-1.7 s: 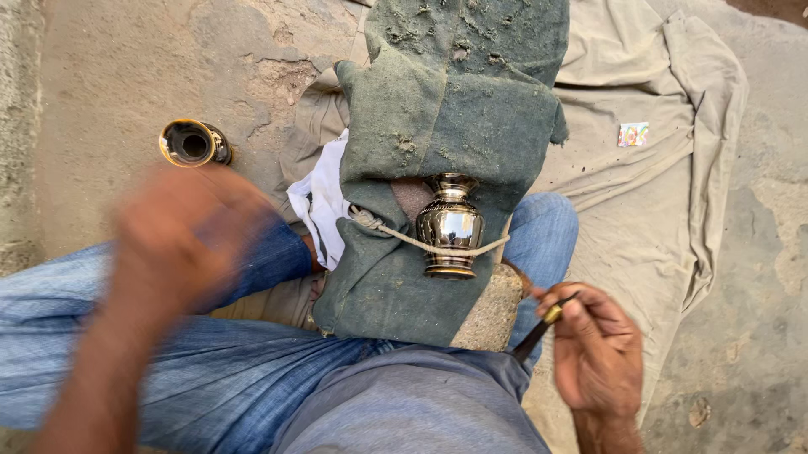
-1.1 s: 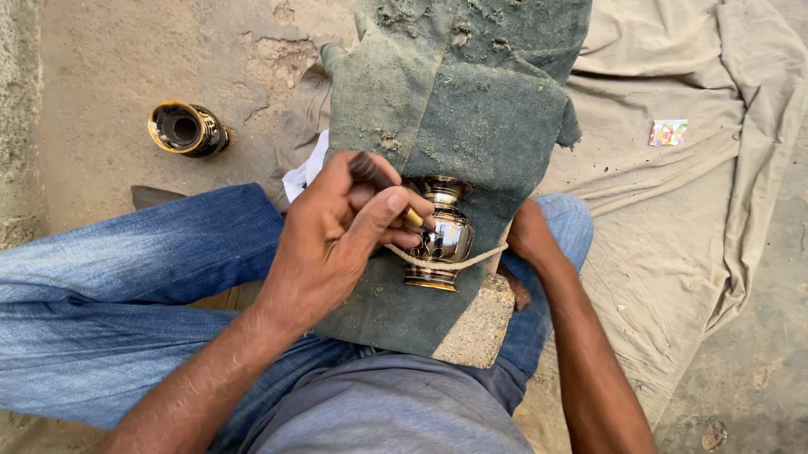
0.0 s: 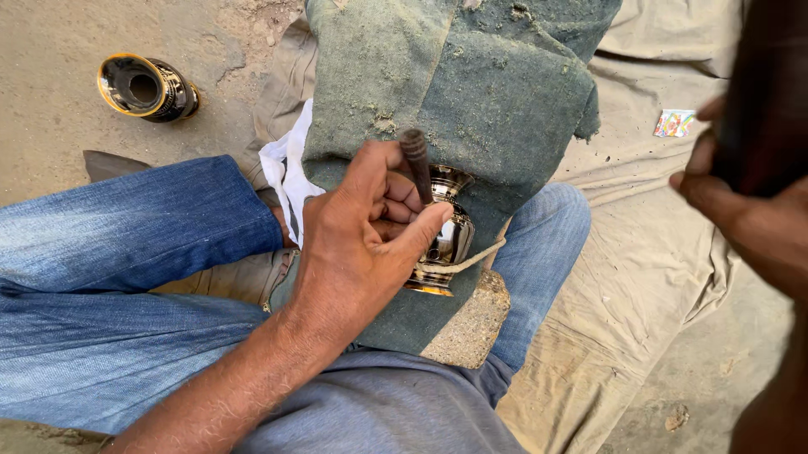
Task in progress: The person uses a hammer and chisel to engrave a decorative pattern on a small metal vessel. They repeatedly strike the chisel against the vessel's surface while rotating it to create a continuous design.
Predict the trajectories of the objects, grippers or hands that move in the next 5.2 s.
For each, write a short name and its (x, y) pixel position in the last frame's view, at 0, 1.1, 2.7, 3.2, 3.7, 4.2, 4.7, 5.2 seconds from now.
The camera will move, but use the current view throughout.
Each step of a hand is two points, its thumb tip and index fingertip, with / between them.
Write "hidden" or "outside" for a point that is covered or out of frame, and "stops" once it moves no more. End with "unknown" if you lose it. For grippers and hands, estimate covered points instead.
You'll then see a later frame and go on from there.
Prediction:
dark-handled engraving chisel: (423, 183) (498, 212) hidden hidden hidden (480, 200) (507, 224) (499, 216)
wooden mallet stick: (765, 88) (727, 232) (562, 301) (563, 299) (566, 302) (691, 303) (663, 265) (666, 245)
left hand: (443, 211)/(413, 177) (480, 243)/(508, 192) unknown
right hand: (688, 175)/(721, 124) (633, 305)/(650, 278) (517, 325)/(531, 305) (524, 314)/(533, 299) (529, 315)/(538, 304) (581, 343)/(631, 288) (578, 304)/(606, 287) (598, 293)/(619, 268)

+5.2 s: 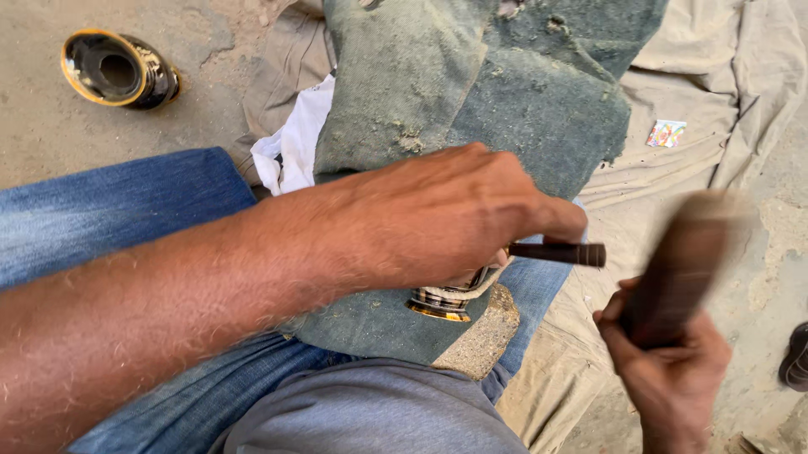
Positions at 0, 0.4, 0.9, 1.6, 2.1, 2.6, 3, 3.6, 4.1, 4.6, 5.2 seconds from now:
dark-handled engraving chisel: (533, 251) (497, 206) (441, 197) (495, 201) (534, 241) (516, 205) (510, 211) (455, 177) (447, 178) (487, 184) (480, 181)
wooden mallet stick: (675, 271) (767, 137) (789, 70) (728, 89) (669, 272) (704, 231) (717, 200) (630, 102) (691, 40) (663, 131) (789, 327)
left hand: (514, 250)/(565, 237) (488, 241)/(514, 188) (465, 223)/(438, 192) (493, 241)/(505, 174) (522, 269)/(561, 223) (493, 240)/(557, 179) (490, 239)/(540, 188) (457, 212)/(450, 160) (465, 210)/(443, 167) (487, 222)/(492, 171) (480, 220)/(502, 144)
right hand: (605, 313)/(627, 291) (668, 254)/(686, 210) (687, 164)/(679, 105) (681, 195)/(681, 155) (652, 320)/(678, 290) (640, 313)/(671, 273) (690, 291)/(713, 248) (692, 155)/(696, 119) (672, 131)/(661, 86) (687, 196)/(702, 177) (706, 276)/(729, 248)

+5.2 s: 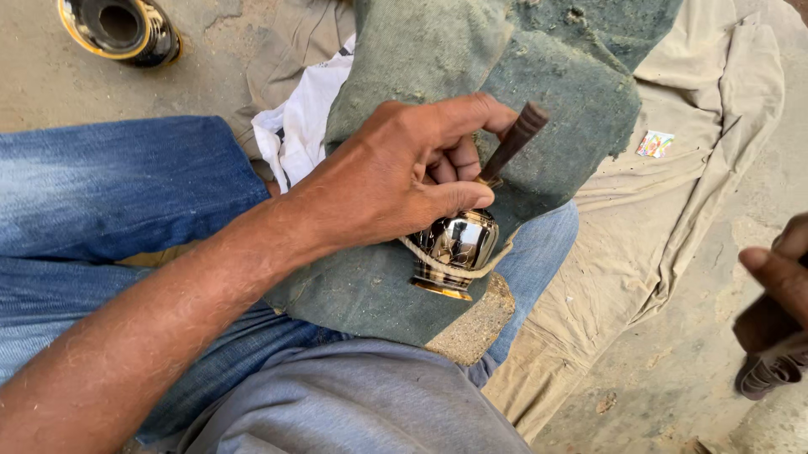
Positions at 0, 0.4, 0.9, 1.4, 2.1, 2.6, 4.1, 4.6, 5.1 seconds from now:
dark-handled engraving chisel: (499, 156) (499, 161) (481, 148) (416, 231) (397, 239) (556, 190) (550, 234) (539, 198) (497, 165)
wooden mallet stick: (768, 322) (785, 89) (654, 134) (558, 237) (560, 232) (694, 301) (640, 320) (721, 259) (742, 88)
small black and gold metal vase: (456, 238) (456, 238) (456, 238) (464, 242) (455, 250) (473, 257) stops
left hand: (495, 197)/(525, 120) (485, 201)/(520, 126) (478, 202)/(496, 130) (413, 266)/(417, 217) (397, 279)/(403, 219) (521, 224)/(564, 176) (508, 226)/(562, 229) (508, 216)/(559, 177) (491, 204)/(503, 148)
right hand: (693, 272)/(717, 247) (697, 219)/(714, 181) (642, 241)/(664, 200) (500, 310)/(515, 240) (502, 300)/(519, 235) (575, 345)/(621, 306) (548, 334)/(567, 328) (648, 282)/(691, 239) (669, 190)/(689, 139)

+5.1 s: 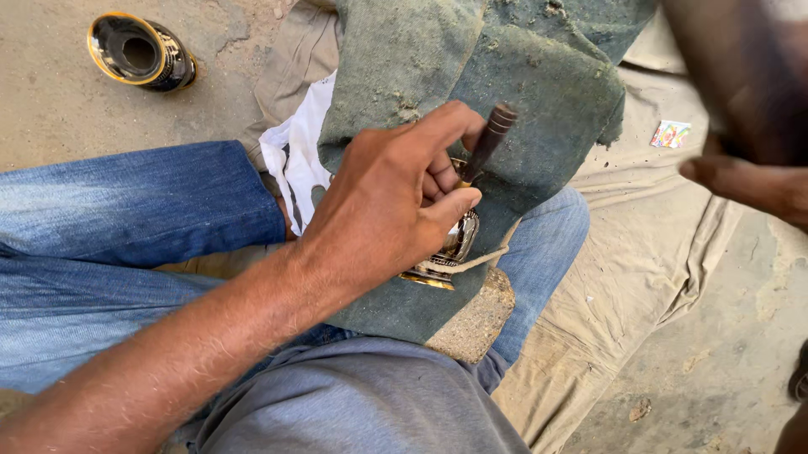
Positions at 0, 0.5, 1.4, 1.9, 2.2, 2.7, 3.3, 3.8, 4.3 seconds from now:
dark-handled engraving chisel: (477, 160) (453, 164) (545, 216) (533, 251) (531, 253) (524, 214) (472, 177) (435, 184) (513, 185)
wooden mallet stick: (739, 69) (681, 49) (625, 287) (641, 334) (675, 367) (697, 290) (643, 88) (670, 55) (717, 227)
left hand: (475, 198)/(482, 144) (468, 194)/(453, 154) (532, 202)/(546, 206) (489, 238)/(537, 249) (489, 235)/(550, 257) (498, 240)/(549, 194) (471, 217)/(474, 160) (459, 215)/(436, 181) (501, 217)/(526, 165)
right hand: (671, 179)/(688, 125) (698, 149)/(707, 105) (571, 320)/(589, 300) (548, 342)/(565, 337) (569, 343)/(583, 343) (604, 293)/(637, 269) (646, 154)/(667, 127) (654, 112)/(671, 108) (661, 240)/(695, 204)

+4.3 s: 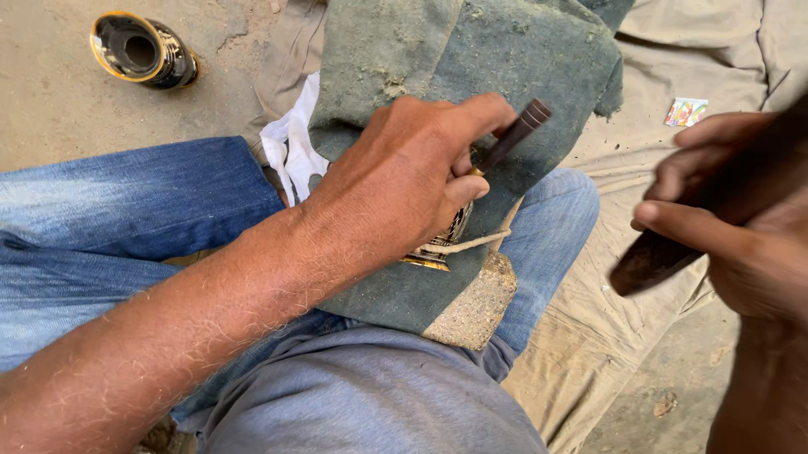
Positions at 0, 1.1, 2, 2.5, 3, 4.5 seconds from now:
dark-handled engraving chisel: (497, 150) (513, 228) (475, 169) (420, 170) (487, 169) (506, 248)
wooden mallet stick: (726, 189) (620, 282) (621, 133) (654, 32) (791, 231) (665, 366)
left hand: (487, 185)/(509, 128) (485, 225)/(542, 219) (462, 204)/(482, 145) (438, 199)/(416, 147) (478, 208)/(495, 148) (468, 239)/(524, 241)
right hand: (666, 208)/(701, 167) (565, 299)/(584, 294) (656, 204)/(673, 158) (686, 133)/(689, 97) (721, 163)/(750, 139) (542, 345)/(559, 347)

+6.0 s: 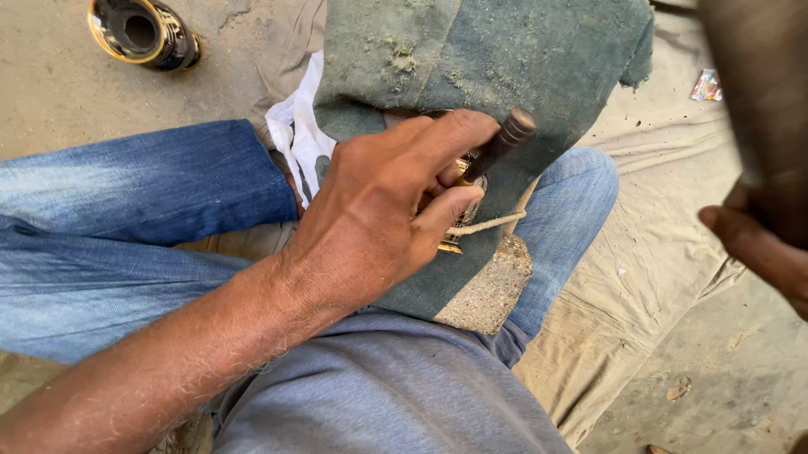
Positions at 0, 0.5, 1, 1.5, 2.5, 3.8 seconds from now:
dark-handled engraving chisel: (484, 159) (470, 147) (487, 156) (519, 162) (520, 208) (447, 147)
wooden mallet stick: (764, 88) (700, 108) (647, 124) (639, 177) (657, 267) hidden
left hand: (478, 197)/(493, 135) (474, 185)/(473, 120) (485, 192)/(493, 121) (501, 198)/(529, 148) (476, 223)/(557, 190) (457, 185)/(445, 118)
right hand: (686, 230)/(717, 210) (714, 194)/(740, 176) (669, 197)/(707, 185) (640, 254)/(672, 230) (583, 305)/(611, 294) (751, 169)/(762, 137)

